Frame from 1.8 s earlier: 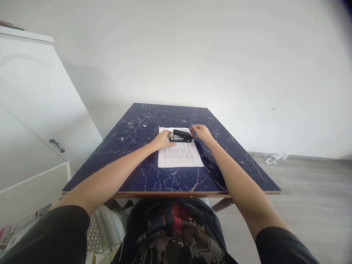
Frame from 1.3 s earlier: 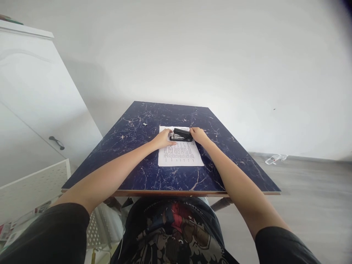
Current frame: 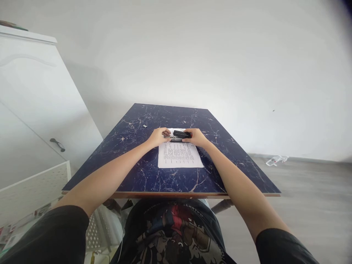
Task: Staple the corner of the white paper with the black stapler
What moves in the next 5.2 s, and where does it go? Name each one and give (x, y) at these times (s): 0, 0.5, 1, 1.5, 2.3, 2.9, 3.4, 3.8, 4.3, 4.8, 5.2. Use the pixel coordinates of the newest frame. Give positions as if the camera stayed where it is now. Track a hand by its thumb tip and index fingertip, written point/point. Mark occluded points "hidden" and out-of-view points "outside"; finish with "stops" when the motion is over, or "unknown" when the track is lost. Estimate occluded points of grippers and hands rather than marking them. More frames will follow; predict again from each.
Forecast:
left hand: (171, 140)/(170, 134) (165, 127)/(167, 130) (164, 129)/(166, 130) (165, 128)/(166, 128) (180, 136)/(176, 133) (178, 132)/(176, 131) (149, 127)/(152, 124) (150, 132)/(155, 132) (157, 129)/(161, 129) (165, 134)/(167, 136) (165, 135)/(167, 138)
right hand: (183, 140)/(183, 135) (185, 131)/(181, 128) (182, 135)/(173, 134) (183, 135)/(183, 130) (179, 135)/(176, 130) (182, 133)/(181, 131) (208, 130)/(210, 130) (210, 132)/(212, 130) (210, 128)/(207, 127) (202, 130)/(199, 129) (202, 131)/(199, 130)

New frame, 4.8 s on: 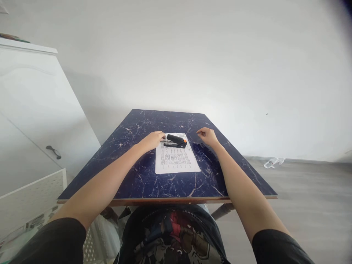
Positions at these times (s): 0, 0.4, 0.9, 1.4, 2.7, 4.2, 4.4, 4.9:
black stapler: (175, 141) (175, 141) (175, 141) (175, 141) (178, 142) (219, 150) stops
white printed paper: (175, 154) (175, 154) (175, 154) (175, 154) (180, 155) (221, 161) stops
left hand: (163, 139)/(165, 141) (163, 140)/(165, 142) (163, 141)/(164, 142) (159, 143)/(161, 138) (167, 142)/(170, 137) (154, 136)/(150, 133) (154, 136)/(149, 133) (159, 138)/(155, 131)
right hand: (199, 135)/(197, 134) (199, 135)/(196, 134) (199, 135)/(196, 135) (189, 138)/(187, 135) (183, 148)/(179, 139) (200, 137)/(197, 136) (166, 139)/(166, 136) (159, 140)/(163, 135)

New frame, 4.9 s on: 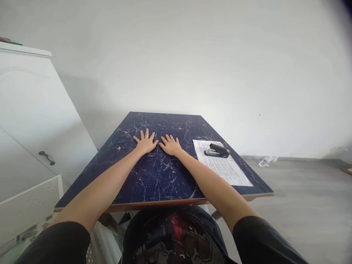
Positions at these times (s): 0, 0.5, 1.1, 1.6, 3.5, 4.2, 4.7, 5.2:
black stapler: (218, 150) (218, 150) (218, 150) (218, 150) (140, 146) stops
white printed paper: (220, 162) (220, 162) (220, 162) (220, 162) (134, 161) stops

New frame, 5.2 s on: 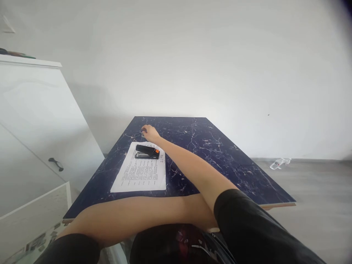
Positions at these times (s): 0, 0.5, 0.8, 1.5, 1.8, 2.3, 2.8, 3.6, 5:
black stapler: (147, 152) (148, 151) (172, 151) (182, 151) (198, 138) (207, 142) (204, 142) (202, 143) (197, 143)
white printed paper: (142, 167) (147, 167) (172, 166) (185, 163) (183, 163) (182, 161) (181, 163) stops
right hand: (142, 134)/(140, 131) (142, 159)/(142, 152) (166, 158)/(164, 152) (178, 155)/(178, 149) (193, 139)/(195, 137) (203, 145)/(203, 142) (200, 146)/(198, 140) (196, 142)/(195, 139) (192, 134)/(197, 142)

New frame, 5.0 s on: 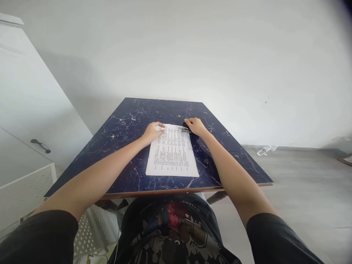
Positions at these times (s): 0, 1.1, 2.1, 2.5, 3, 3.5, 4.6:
black stapler: (189, 128) (188, 127) (186, 128) (186, 129) (191, 127) (199, 128) (199, 129)
left hand: (164, 131)/(165, 128) (164, 131)/(165, 128) (164, 131)/(165, 128) (164, 131)/(165, 129) (162, 132)/(164, 129) (166, 132)/(168, 130) (173, 139)/(177, 136)
right hand: (184, 119)/(188, 127) (185, 118)/(190, 127) (183, 123)/(185, 129) (183, 123)/(185, 128) (190, 119)/(191, 126) (197, 120)/(199, 128) (194, 135)/(190, 137)

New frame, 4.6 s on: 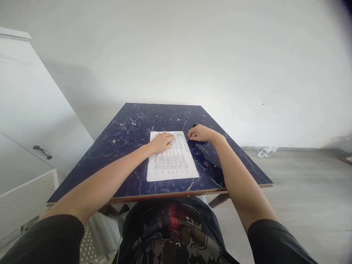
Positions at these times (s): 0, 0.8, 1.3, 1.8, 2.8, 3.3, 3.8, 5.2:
black stapler: (197, 133) (197, 133) (197, 130) (198, 130) (198, 131) (192, 130) (186, 120) (171, 136)
left hand: (173, 143)/(177, 139) (173, 143)/(177, 140) (172, 141)/(176, 139) (171, 143)/(173, 138) (171, 143)/(172, 139) (171, 143)/(173, 139) (171, 142)/(173, 139) (152, 123)/(159, 127)
right hand: (193, 138)/(189, 140) (202, 131)/(207, 136) (196, 134)/(197, 128) (197, 134)/(197, 130) (198, 134)/(198, 130) (192, 130)/(190, 126) (186, 121)/(186, 114) (179, 132)/(175, 131)

